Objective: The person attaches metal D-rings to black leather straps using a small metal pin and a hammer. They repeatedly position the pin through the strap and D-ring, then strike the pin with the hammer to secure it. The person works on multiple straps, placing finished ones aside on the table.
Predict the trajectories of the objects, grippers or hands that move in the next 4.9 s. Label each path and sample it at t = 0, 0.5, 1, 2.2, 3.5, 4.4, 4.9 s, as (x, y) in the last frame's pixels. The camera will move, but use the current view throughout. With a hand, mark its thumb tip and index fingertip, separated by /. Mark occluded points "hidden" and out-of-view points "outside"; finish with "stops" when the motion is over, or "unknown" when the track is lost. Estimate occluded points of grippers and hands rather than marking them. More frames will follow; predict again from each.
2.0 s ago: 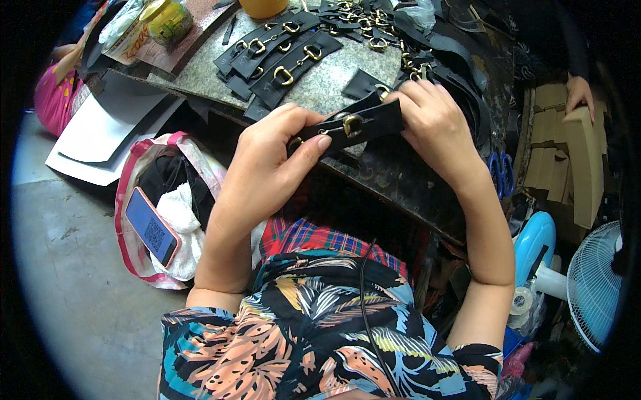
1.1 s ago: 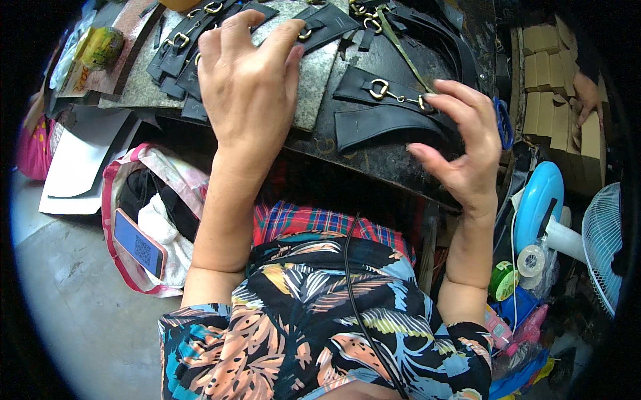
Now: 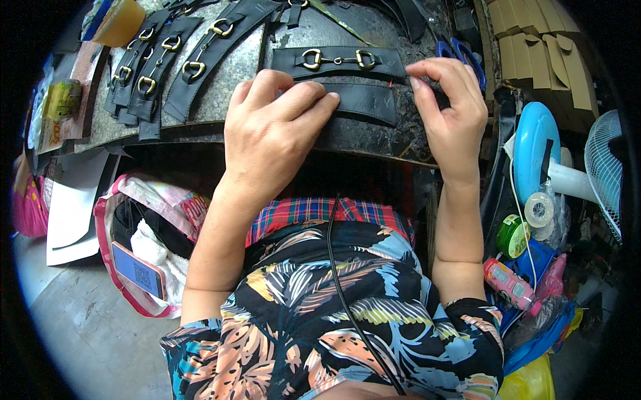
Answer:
plain black leather strap: hidden hidden hidden outside outside (321, 38) (329, 57)
left hand: (317, 117)/(329, 97) (337, 130)/(333, 99) (254, 106)/(263, 75) (285, 105)/(281, 81) (280, 103)/(283, 76) (275, 52)/(274, 33) (265, 61)/(288, 34)
right hand: (414, 79)/(413, 71) (382, 124)/(386, 112) (400, 101)/(409, 98) (405, 8)/outside outside (365, 21)/(354, 11) (398, 37)/(386, 23)

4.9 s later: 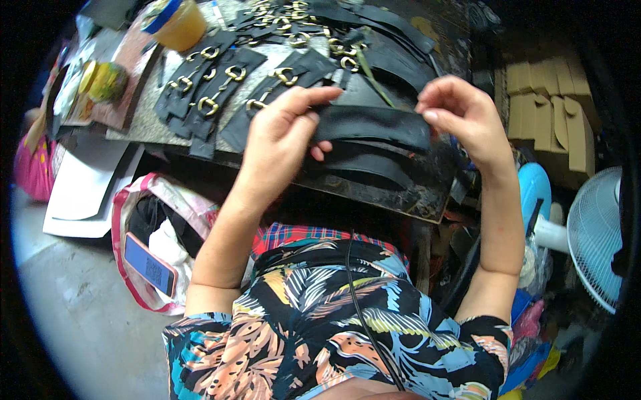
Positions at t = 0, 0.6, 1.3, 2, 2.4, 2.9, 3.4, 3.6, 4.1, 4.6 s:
plain black leather strap: (369, 125) (373, 150) (363, 143) stops
plain black leather strap: hidden hidden outside outside outside outside (422, 5) (432, 13) (430, 37) (403, 54)
plain black leather strap: (396, 26) (396, 26) (402, 16) (422, 1) outside (394, 12) stops
left hand: (317, 116)/(338, 95) (327, 160)/(340, 138) (315, 154)/(329, 135) (311, 154)/(326, 136) (311, 155)/(327, 137) (314, 155)/(328, 135) (318, 155)/(330, 134) (316, 155)/(330, 134) (314, 152)/(328, 132) (321, 153)/(334, 133)
right hand: (424, 114)/(417, 100) (432, 158)/(424, 148) (406, 21)/(406, 7) (414, 4)/outside (410, 13)/(409, 3) outside (415, 24)/(418, 16) (425, 30)/(429, 22) (441, 41)/(432, 27) (412, 33)/(408, 27)

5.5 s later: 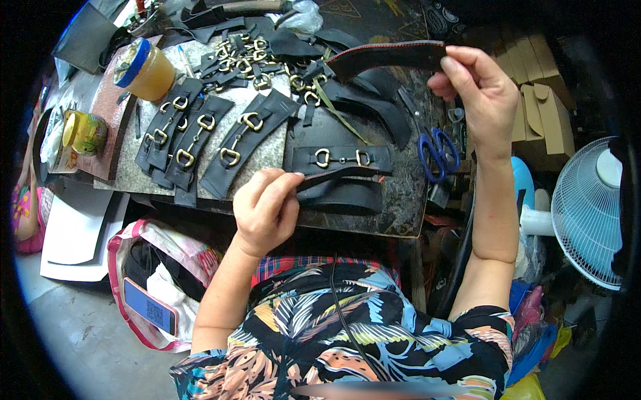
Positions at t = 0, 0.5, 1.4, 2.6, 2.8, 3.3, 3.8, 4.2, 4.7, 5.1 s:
plain black leather strap: (334, 175) (332, 179) (332, 182) (332, 180) (331, 179) (332, 177) (323, 161) (347, 205) (351, 203) (355, 201)
plain black leather strap: (386, 55) (354, 134) (354, 134) (354, 134) (354, 134) (354, 134) (354, 134) (354, 134) (394, 129) (404, 170)
plain black leather strap: (346, 41) (346, 41) (364, 26) (346, 42) (345, 34) (362, 41) stops
left hand: (287, 189)/(297, 172) (280, 189)/(292, 175) (288, 194)/(296, 177) (288, 193)/(296, 176) (287, 190)/(295, 174) (281, 186)/(292, 173) (262, 174)/(266, 162) (307, 200)/(315, 188) (308, 211)/(323, 184) (305, 193)/(318, 171)
right hand: (445, 61)/(436, 50) (419, 157)/(416, 145) (387, 37)/(375, 22) (351, 60)/(356, 39) (354, 52)/(359, 33) (401, 92)/(402, 82) (417, 138)/(408, 128) (387, 159)/(394, 141) (416, 158)/(422, 134) (443, 201)/(454, 170)

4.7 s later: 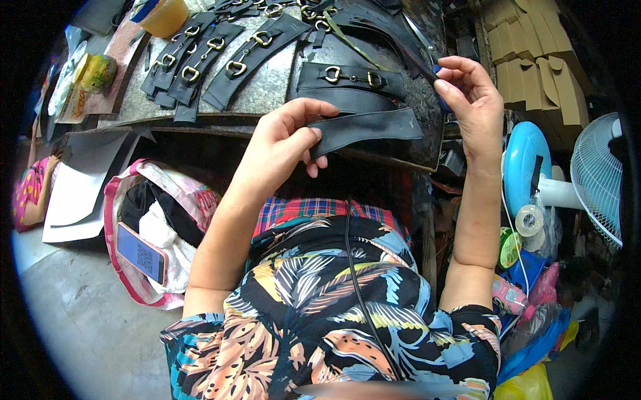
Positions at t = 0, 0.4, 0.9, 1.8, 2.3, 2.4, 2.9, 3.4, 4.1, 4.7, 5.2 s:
black leather strap with gold horsebit: (249, 54) (249, 54) (249, 54) (249, 54) (249, 54) (249, 54) (274, 36) (253, 30) (227, 55) stops
plain black leather strap: (363, 127) (367, 127) (371, 117) (370, 136) (365, 130) (368, 129) (377, 105) (403, 107) (363, 49) (373, 83) (367, 47)
plain black leather strap: (406, 50) (418, 83) (370, 134) (369, 153) (365, 145) (368, 141) (373, 122) (390, 127) (365, 66) (377, 102) (367, 55)
stack of black leather straps: (373, 25) (373, 25) (373, 25) (373, 25) (373, 25) (373, 25) (373, 25) (373, 25) (379, 31) (371, 8) outside
left hand: (315, 132)/(332, 108) (313, 111)/(328, 97) (316, 108)/(327, 98) (327, 150)/(340, 132) (333, 145)/(342, 123) (332, 143)/(345, 119) (284, 68)/(290, 43) (267, 55)/(261, 16) (342, 77)/(340, 60) (347, 96)/(351, 80) (343, 45)/(345, 21)
right hand: (431, 84)/(435, 62) (461, 126)/(471, 93) (416, 152)/(413, 130) (420, 124)/(418, 117) (403, 143)/(403, 126) (407, 138)/(407, 125) (417, 128)/(418, 117) (432, 132)/(436, 121) (395, 49)/(396, 26) (381, 19)/(385, 1) (395, 52)/(395, 36)

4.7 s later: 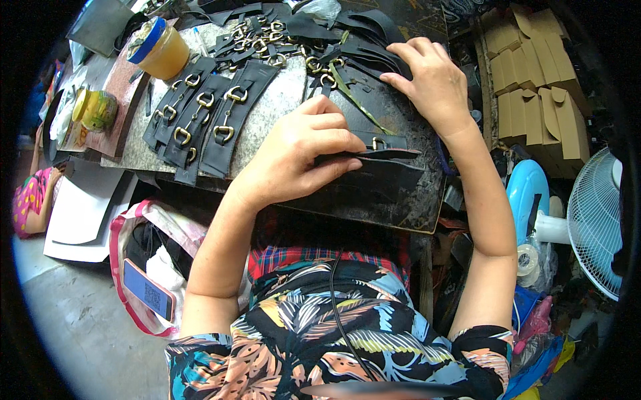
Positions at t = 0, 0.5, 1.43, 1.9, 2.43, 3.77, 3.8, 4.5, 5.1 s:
plain black leather strap: (376, 154) (372, 107) (360, 69) (363, 101) (368, 109) stops
plain black leather strap: (379, 174) (371, 114) (346, 96) stops
stack of black leather straps: (377, 58) (388, 81) stops
gold horsebit buckle with leather tabs: hidden hidden hidden hidden hidden (362, 132) (361, 138) (362, 175) (361, 178)
left hand: (350, 164)/(354, 148) (347, 101)/(350, 73) (367, 77)/(363, 60) (313, 89)/(311, 81) (354, 140)/(347, 120) (348, 145)/(339, 100) (349, 148)/(346, 110) (333, 178)/(339, 162) (323, 181)/(330, 169)
right hand: (387, 69)/(392, 48) (399, 106)/(400, 89) (431, 99)/(428, 70) (390, 89)/(385, 84) (360, 68)/(357, 63) (388, 117)/(383, 103) (389, 125)/(384, 110) (407, 175)/(407, 167) (397, 188)/(404, 179)

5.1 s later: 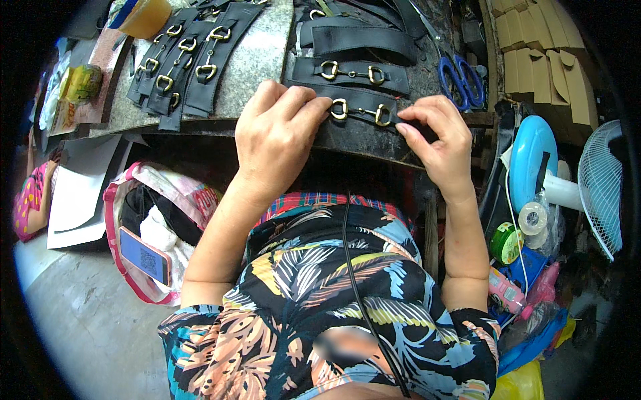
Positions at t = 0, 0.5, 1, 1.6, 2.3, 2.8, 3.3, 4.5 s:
gold horsebit buckle with leather tabs: (361, 112) (371, 121) (359, 135) (344, 106) (350, 106) (368, 116) (369, 117) (356, 105)
left hand: (318, 115)/(326, 101) (358, 138)/(366, 89) (343, 132)/(337, 119) (313, 105)/(305, 93) (334, 115)/(333, 105) (350, 122)/(353, 110) (350, 125)/(353, 113) (340, 117)/(345, 88)
right hand: (400, 125)/(407, 114) (403, 119)/(402, 105) (374, 149)/(369, 129) (382, 109)/(385, 98) (389, 112)/(387, 99) (382, 112)/(366, 101) (375, 132)/(374, 105) (402, 118)/(395, 104)

